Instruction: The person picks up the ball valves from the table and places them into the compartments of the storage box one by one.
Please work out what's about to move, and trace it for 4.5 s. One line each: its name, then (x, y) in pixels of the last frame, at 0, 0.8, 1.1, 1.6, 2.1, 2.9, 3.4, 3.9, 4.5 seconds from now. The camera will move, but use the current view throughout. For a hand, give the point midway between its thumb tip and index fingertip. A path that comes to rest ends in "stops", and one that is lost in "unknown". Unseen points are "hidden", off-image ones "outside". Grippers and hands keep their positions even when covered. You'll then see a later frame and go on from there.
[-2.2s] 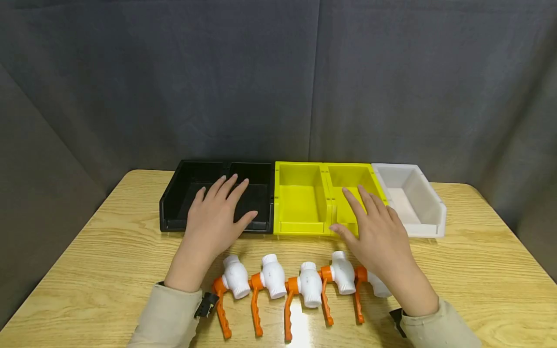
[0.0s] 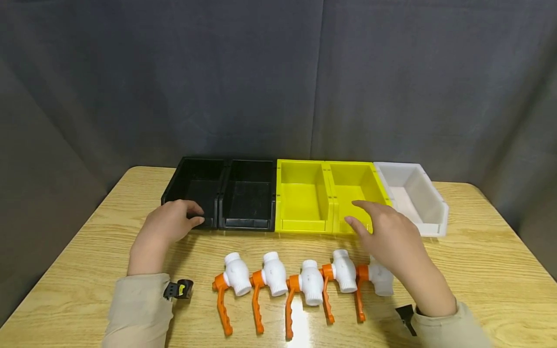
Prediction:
white ball valve with orange handle: (375, 278) (375, 278) (375, 278) (375, 278) (375, 278) (373, 277) (385, 265) (404, 241) (415, 213)
right hand: (348, 209) (354, 222) (359, 239) (357, 260) (359, 276) (363, 275) (376, 263) (394, 243) (405, 218)

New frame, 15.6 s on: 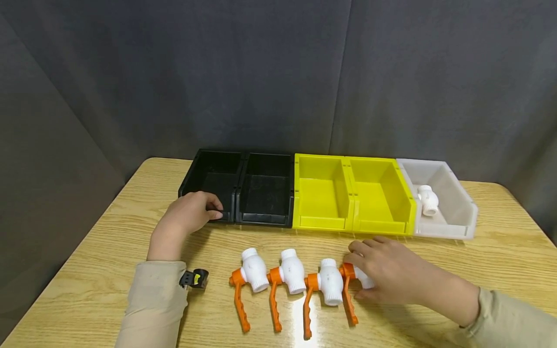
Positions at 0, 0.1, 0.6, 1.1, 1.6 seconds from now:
white ball valve with orange handle: (359, 275) (359, 275) (364, 275) (370, 262) hidden
right hand: (348, 272) (348, 272) (352, 273) (362, 260) unknown

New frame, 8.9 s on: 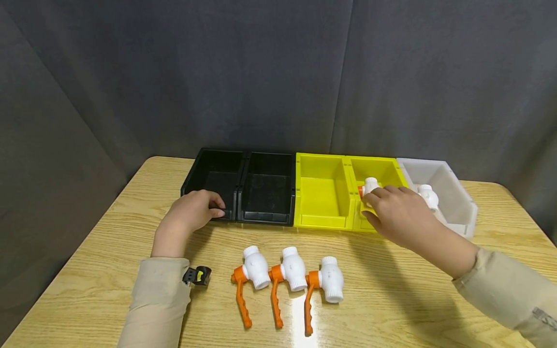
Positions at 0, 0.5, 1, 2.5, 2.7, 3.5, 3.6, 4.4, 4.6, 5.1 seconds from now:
right hand: (363, 207) (360, 214) (349, 228) (326, 262) (324, 265) (313, 277) (312, 279) (312, 281) (312, 282) (315, 287)

